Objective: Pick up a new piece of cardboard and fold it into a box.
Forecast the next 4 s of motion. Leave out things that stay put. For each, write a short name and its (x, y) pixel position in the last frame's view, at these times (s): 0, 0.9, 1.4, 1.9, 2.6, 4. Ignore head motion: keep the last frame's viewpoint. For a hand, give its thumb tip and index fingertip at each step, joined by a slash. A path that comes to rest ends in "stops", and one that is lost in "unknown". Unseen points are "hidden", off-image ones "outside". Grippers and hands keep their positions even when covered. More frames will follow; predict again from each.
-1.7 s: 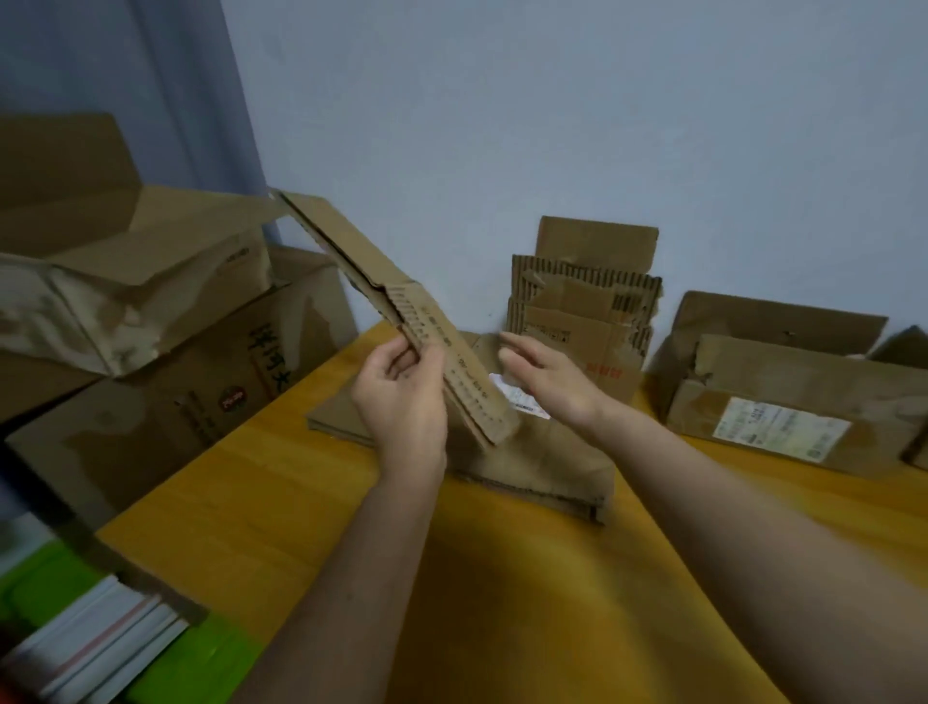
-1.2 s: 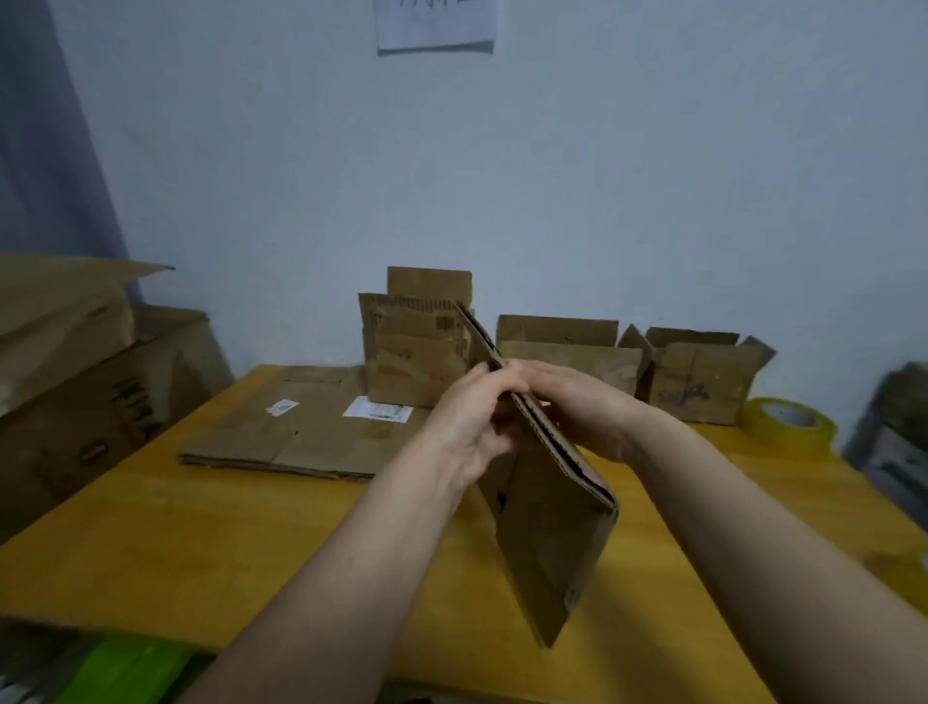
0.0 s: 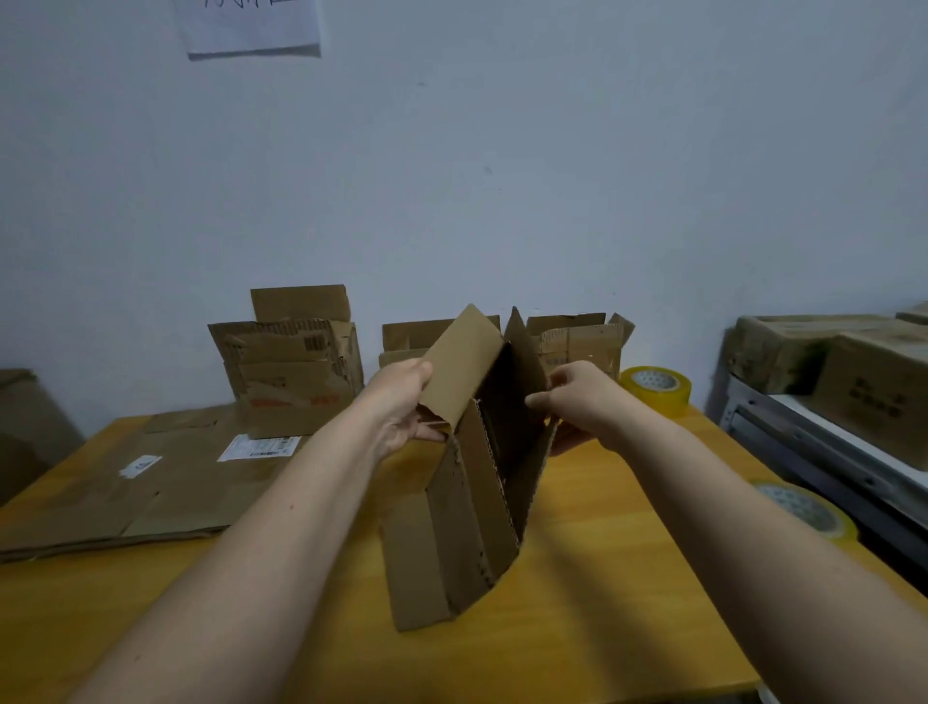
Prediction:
small brown cardboard box with Chinese print: (471, 467) (489, 461) (497, 430) (506, 437) (508, 462) (506, 479)
left hand: (428, 368)/(443, 364) (508, 459)/(467, 402) (396, 371)/(388, 368) (408, 407)/(402, 400) (448, 443)/(460, 444) (422, 422)/(411, 397)
right hand: (527, 399)/(530, 400) (561, 384)/(551, 387) (596, 372)/(582, 378) (597, 380)/(587, 389) (572, 390)/(578, 434) (600, 417)/(591, 421)

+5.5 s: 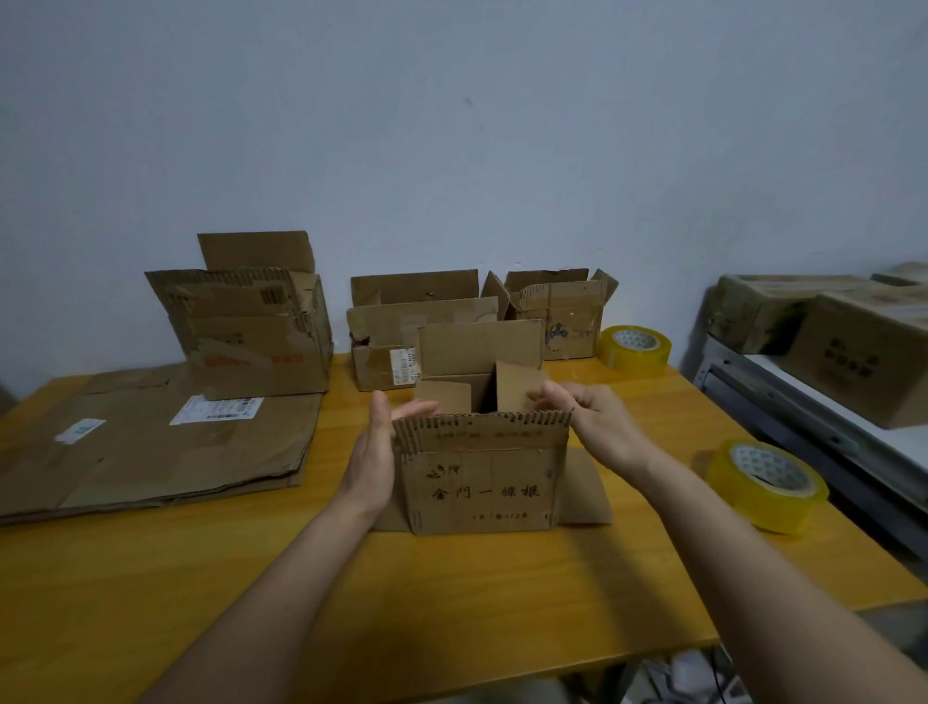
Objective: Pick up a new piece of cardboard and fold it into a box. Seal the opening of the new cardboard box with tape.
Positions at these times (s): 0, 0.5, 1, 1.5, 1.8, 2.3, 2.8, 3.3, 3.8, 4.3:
small brown cardboard box with Chinese print: (481, 453) (479, 457) (472, 475) (494, 477) (539, 463) (551, 460) (549, 469) stops
yellowish packing tape roll: (767, 486) (767, 486) (767, 486) (767, 486) (767, 486) (810, 468) outside (665, 364) (589, 370) (522, 365)
left hand: (378, 393)/(447, 401) (431, 406)/(379, 375) (493, 485)/(448, 396) (532, 494)/(498, 402) (624, 476)/(563, 397) (641, 475)/(589, 404) (586, 388)/(559, 350) (518, 373)/(521, 379) (456, 378)/(469, 392) (447, 402)/(445, 404)
right hand: (540, 384)/(523, 410) (526, 405)/(534, 393) (527, 351)/(507, 389) (522, 419)/(537, 399) (641, 419)/(629, 395) (722, 473)/(740, 456) (609, 397)/(614, 371) (599, 377)/(613, 320) (588, 376)/(615, 329) (560, 354)/(566, 338)

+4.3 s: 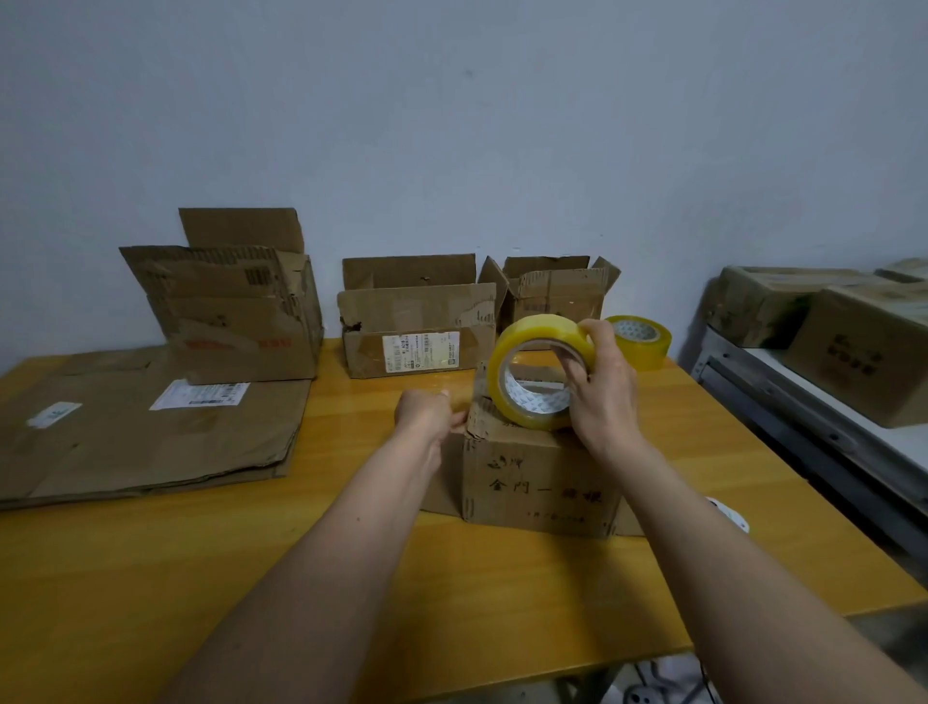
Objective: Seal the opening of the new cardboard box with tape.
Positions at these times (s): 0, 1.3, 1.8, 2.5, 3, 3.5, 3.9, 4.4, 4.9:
small brown cardboard box with Chinese print: (539, 462) (539, 462) (553, 450) (557, 438) (559, 435) (554, 432) (515, 439) (568, 427) (572, 419)
yellowish packing tape roll: (541, 372) (550, 354) (544, 354) (616, 355) (674, 360) (664, 416) (640, 472) (605, 512) (598, 522)
left hand: (442, 393)/(439, 394) (464, 418)/(455, 411) (551, 424)/(513, 379) (587, 449)/(508, 360) (586, 446)/(508, 355) (578, 440)/(520, 360) (567, 474)/(564, 393) (530, 436)/(589, 390) (564, 414)/(576, 380)
right hand: (562, 346)/(569, 329) (568, 336)/(585, 350) (563, 357)/(575, 366) (626, 357)/(628, 352) (705, 357)/(702, 344) (680, 420)/(680, 409) (670, 459)/(629, 470) (603, 491)/(603, 509) (606, 469)/(598, 502)

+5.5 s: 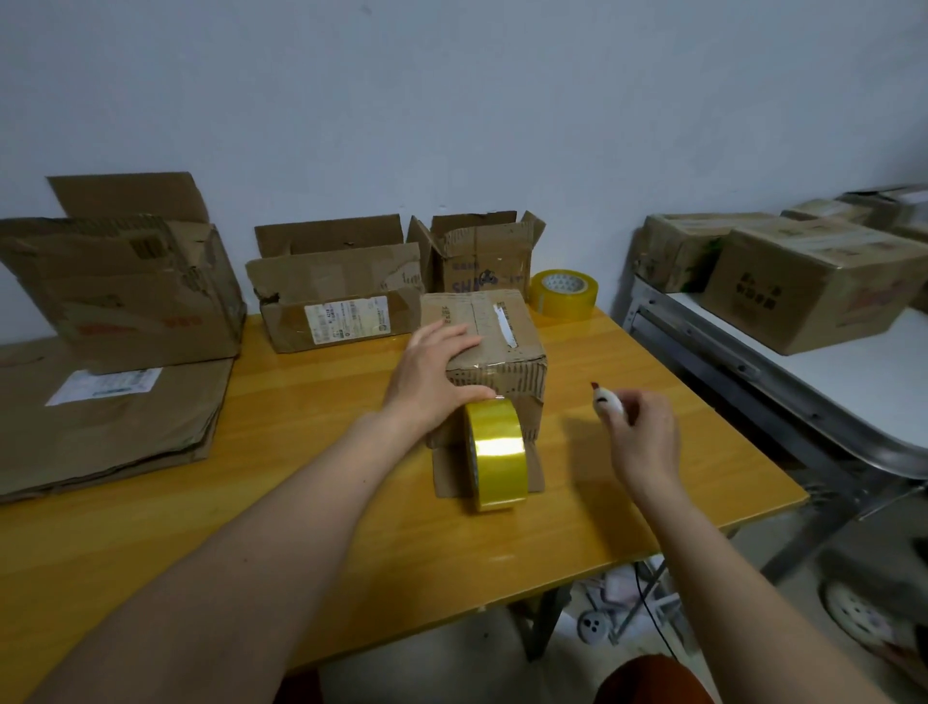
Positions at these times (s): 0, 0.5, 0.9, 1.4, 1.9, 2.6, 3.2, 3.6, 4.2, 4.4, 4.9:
small brown cardboard box with Chinese print: (484, 369) (479, 364) (479, 364) (479, 364) (479, 364) (486, 361) (487, 362) (487, 362) (468, 381) (448, 391) (454, 394)
yellowish packing tape roll: (494, 453) (500, 455) (499, 453) (495, 452) (492, 452) (488, 455) (483, 464) (484, 468) (344, 402) (360, 374) (352, 380)
small white box cutter: (606, 402) (503, 337) (496, 345) (498, 378) (576, 406) hidden hidden hidden (594, 457) stops
left hand: (495, 388)/(476, 326) (477, 387)/(457, 392) (477, 391)/(463, 388) (474, 397)/(467, 384) (472, 396)/(465, 384) (470, 392)/(456, 379) (474, 398)/(465, 373) (475, 405)/(474, 404) (327, 352)/(329, 354) (326, 326)/(335, 326) (381, 329)/(352, 343)
right hand: (603, 397)/(610, 397) (497, 341)/(507, 336) (490, 347)/(492, 341) (496, 381)/(485, 361) (566, 405)/(581, 398) (480, 366)/(491, 320) (480, 399)/(484, 407) (477, 403)/(479, 409) (478, 383)/(468, 342) (475, 384)/(462, 363) (426, 399)/(441, 350)

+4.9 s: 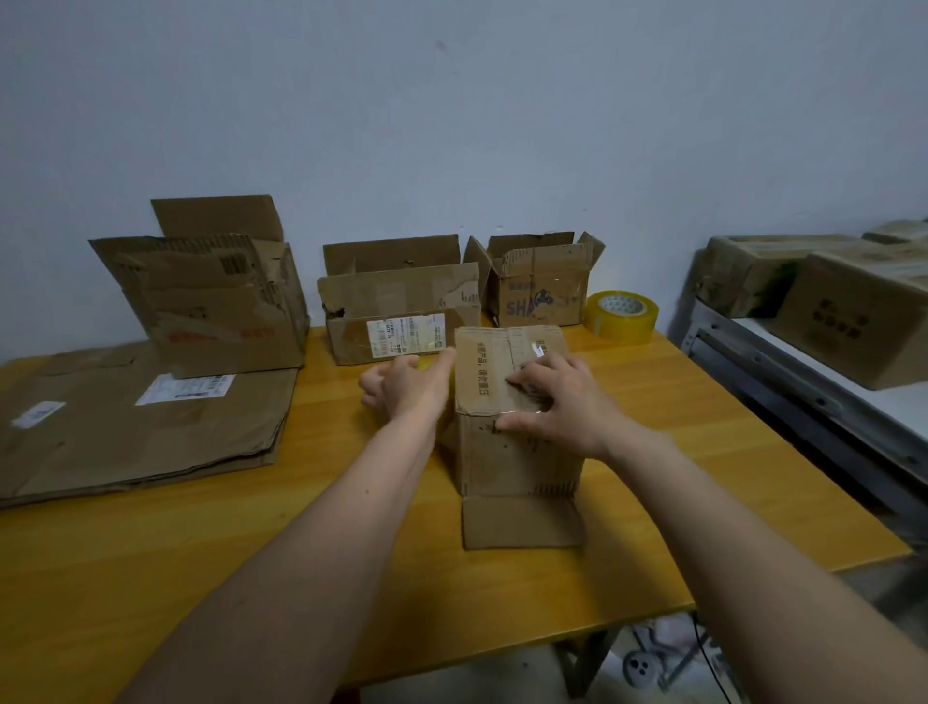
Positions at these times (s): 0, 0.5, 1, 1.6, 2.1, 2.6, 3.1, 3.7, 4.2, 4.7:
yellowish packing tape roll: (413, 396) (405, 401) (397, 406) (397, 406) (397, 406) (406, 419) (424, 444) (472, 414) (574, 376) (646, 391)
left hand: (446, 347)/(415, 359) (495, 360)/(433, 356) (494, 366)/(420, 345) (496, 368)/(437, 350) (458, 355)/(427, 355) (399, 389)/(397, 383) (419, 377)/(420, 378) (462, 335)/(461, 340) (486, 344)/(499, 357) (433, 374)/(435, 400)
right hand: (491, 419)/(505, 370) (517, 413)/(499, 371) (504, 376)/(498, 349) (476, 315)/(501, 341) (489, 378)/(504, 342) (521, 427)/(499, 355) (433, 381)/(426, 379) (510, 349)/(484, 308) (574, 370)/(575, 353) (686, 403)/(688, 365)

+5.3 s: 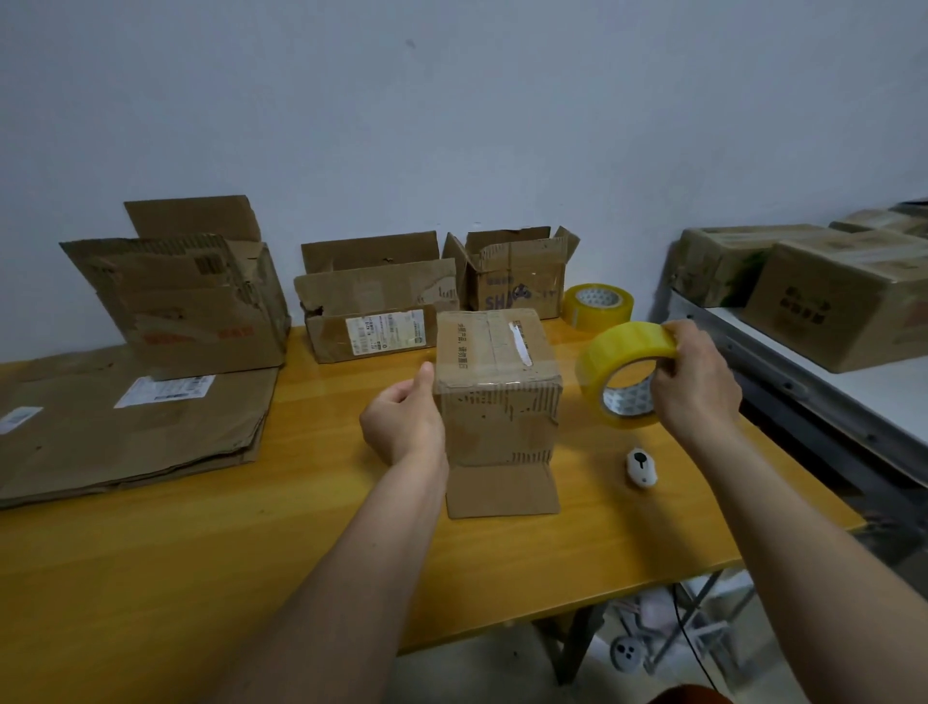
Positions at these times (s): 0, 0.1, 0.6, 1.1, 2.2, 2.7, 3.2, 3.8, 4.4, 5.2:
small brown cardboard box with Chinese print: (497, 392) (497, 392) (497, 388) (447, 384) (513, 376) (499, 367) stops
yellowish packing tape roll: (628, 373) (625, 378) (602, 401) (520, 455) (493, 454) (491, 453) (503, 455) (494, 484) (500, 480) (502, 478)
small white box cutter: (641, 467) (641, 467) (641, 467) hidden (619, 441) (497, 360) (492, 365) (490, 364) (495, 392) (490, 399)
left hand: (425, 361)/(422, 378) (428, 367)/(429, 387) (450, 391)/(449, 399) (499, 376)/(479, 368) (487, 388)/(491, 359) (428, 411)/(409, 387) (475, 441)/(465, 434) (468, 415)/(466, 412) (477, 417)/(452, 391) (485, 414)/(452, 391)
right hand: (670, 357)/(664, 329) (663, 361)/(658, 334) (634, 389)/(626, 355) (531, 480)/(522, 429) (606, 443)/(613, 445) (484, 361)/(489, 367) (482, 365)/(490, 370) (481, 365)/(488, 369) (511, 398)/(494, 383) (500, 396)/(488, 375)

